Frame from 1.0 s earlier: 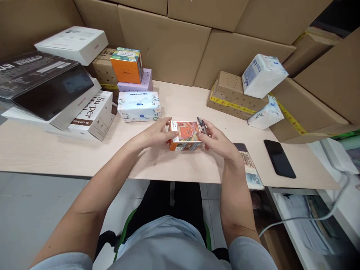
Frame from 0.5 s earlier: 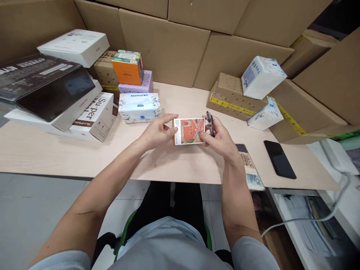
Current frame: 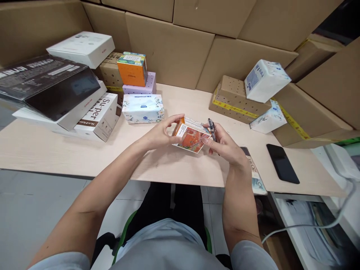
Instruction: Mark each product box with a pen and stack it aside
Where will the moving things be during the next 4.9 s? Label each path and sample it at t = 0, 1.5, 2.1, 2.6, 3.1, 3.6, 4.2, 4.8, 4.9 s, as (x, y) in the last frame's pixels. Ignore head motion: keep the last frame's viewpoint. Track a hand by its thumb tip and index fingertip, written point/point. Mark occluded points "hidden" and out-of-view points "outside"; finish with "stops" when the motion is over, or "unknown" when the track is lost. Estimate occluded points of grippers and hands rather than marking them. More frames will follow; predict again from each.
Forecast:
small orange product box: (191, 136) (195, 133) (195, 133) (196, 133) (196, 134) (190, 135) (189, 132) (183, 130) (182, 129)
black pen: (212, 129) (229, 119) (228, 118) (242, 117) (209, 138) (205, 144) stops
smartphone in patterned case: (254, 174) (254, 174) (254, 174) (254, 174) (254, 174) (241, 162) (256, 164) (205, 167) (205, 167)
left hand: (183, 140)/(187, 115) (195, 148)/(201, 140) (194, 148)/(202, 140) (195, 147)/(201, 139) (193, 147)/(201, 138) (193, 146)/(198, 126) (192, 144)/(189, 117) (187, 139)/(188, 118) (187, 140)/(188, 118)
right hand: (200, 138)/(201, 126) (218, 121)/(212, 125) (215, 121)/(211, 126) (228, 115)/(224, 126) (205, 139)/(209, 145) (232, 166)/(245, 160) (261, 155)/(254, 148) (218, 147)/(188, 141) (219, 145)/(187, 141)

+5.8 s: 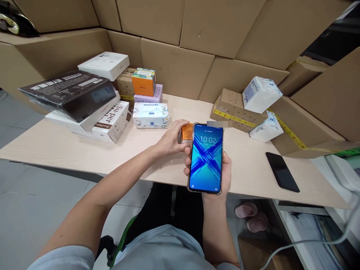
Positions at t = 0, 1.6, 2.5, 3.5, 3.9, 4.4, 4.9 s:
small orange product box: (187, 133) (234, 99) (241, 91) stops
smartphone in patterned case: (206, 159) (244, 168) stops
white and blue floral tissue pack: (151, 116) (151, 116) (168, 118) (192, 134) (189, 139) (189, 138) (190, 137)
left hand: (193, 146)/(192, 124) (186, 138)/(190, 130) (159, 119)/(149, 104) (175, 123)/(178, 121) (173, 122)/(175, 126) (176, 121)/(170, 135) (174, 119)/(173, 129)
right hand: (221, 149)/(194, 143) (235, 104)/(251, 91) (180, 112)/(177, 123) (207, 132)/(207, 126) (209, 131)/(210, 139) (205, 133)/(200, 130) (214, 130)/(209, 138)

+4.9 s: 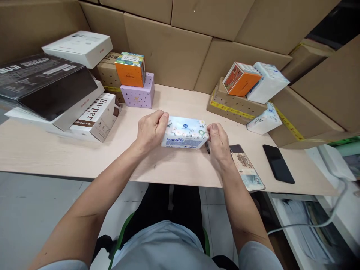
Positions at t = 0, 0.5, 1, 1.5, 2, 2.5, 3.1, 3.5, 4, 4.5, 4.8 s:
black pen: (208, 147) (208, 147) (207, 139) (247, 113) (209, 115) (207, 115) (216, 115) (209, 134) (211, 146) stops
smartphone in patterned case: (247, 168) (247, 168) (247, 168) (247, 168) (247, 168) (247, 168) (247, 168) (247, 168) (236, 162) (234, 156) (254, 158)
left hand: (166, 113)/(166, 125) (164, 118)/(166, 120) (169, 121)/(168, 114) (175, 127)/(172, 117) (173, 127)/(174, 121) (172, 126)/(174, 121) (172, 127)/(174, 120) stops
right hand: (212, 124)/(206, 133) (206, 134)/(208, 135) (207, 139)/(208, 143) (245, 101)/(233, 106) (193, 112)/(195, 121) (192, 115)/(192, 122) (202, 109)/(201, 117) (211, 139)/(214, 144) (232, 169)/(249, 162) (231, 161)/(242, 153) (266, 162)/(245, 144)

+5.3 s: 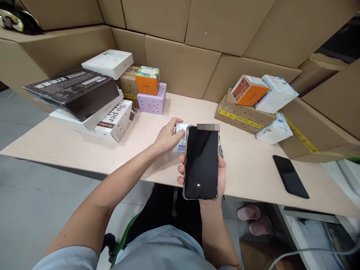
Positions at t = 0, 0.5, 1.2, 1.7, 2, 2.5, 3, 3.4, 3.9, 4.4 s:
smartphone in patterned case: (201, 163) (200, 160) (231, 164) (235, 159) (233, 158) (245, 166) stops
white and blue floral tissue pack: (181, 139) (181, 138) (195, 139) (198, 139) (199, 139) (203, 145) (207, 117) (209, 102) stops
orange product box with colorful top: (147, 81) (147, 81) (147, 81) (147, 81) (147, 81) (147, 81) (147, 81) (147, 81) (152, 75) (198, 132)
left hand: (181, 131)/(183, 124) (181, 131)/(183, 123) (182, 131)/(182, 123) (190, 133)/(186, 121) (187, 150)/(192, 124) (191, 146)/(195, 122) (183, 127)/(179, 118) (166, 113)/(160, 101) (168, 80)/(150, 72) (196, 143)/(194, 120)
right hand: (216, 152)/(187, 148) (216, 150)/(190, 144) (252, 157)/(222, 143) (230, 164)/(238, 159) (226, 159)/(236, 151) (211, 155)/(222, 132) unknown

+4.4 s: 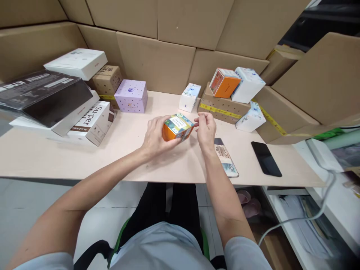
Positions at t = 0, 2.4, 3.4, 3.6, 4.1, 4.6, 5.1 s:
black pen: (196, 142) (196, 142) (196, 142) (198, 139) (200, 136) (205, 128) (216, 113)
orange product box with colorful top: (178, 128) (171, 133) (173, 136) (174, 136) (164, 131) (169, 132) (170, 129)
left hand: (177, 139)/(172, 117) (171, 153)/(169, 115) (166, 152)/(169, 119) (166, 151)/(168, 119) (166, 145)/(164, 110) (170, 144)/(169, 117) (170, 140)/(172, 131)
right hand: (201, 114)/(196, 115) (185, 121)/(182, 127) (183, 123)/(177, 126) (185, 122)/(180, 123) (200, 136)/(203, 136) unknown

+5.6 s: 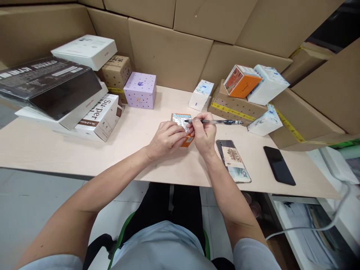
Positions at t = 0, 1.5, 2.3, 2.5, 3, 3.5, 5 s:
black pen: (214, 121) (204, 112) (198, 134) (198, 142) (198, 142) hidden hidden
smartphone in patterned case: (233, 161) (233, 161) (233, 161) (233, 161) (233, 161) (233, 161) (182, 143)
orange product box with colorful top: (182, 127) (181, 126) (182, 129) (180, 125) (182, 112) (181, 126) hidden
left hand: (185, 138)/(187, 138) (184, 137)/(185, 136) (180, 145)/(172, 110) (181, 140)/(169, 109) (183, 136)/(163, 105) (182, 141)/(170, 107) unknown
right hand: (196, 113)/(196, 119) (184, 119)/(184, 125) (197, 138)/(202, 146) (200, 123)/(201, 131) (183, 116)/(189, 103) (191, 136)/(202, 119) (194, 133)/(168, 130)

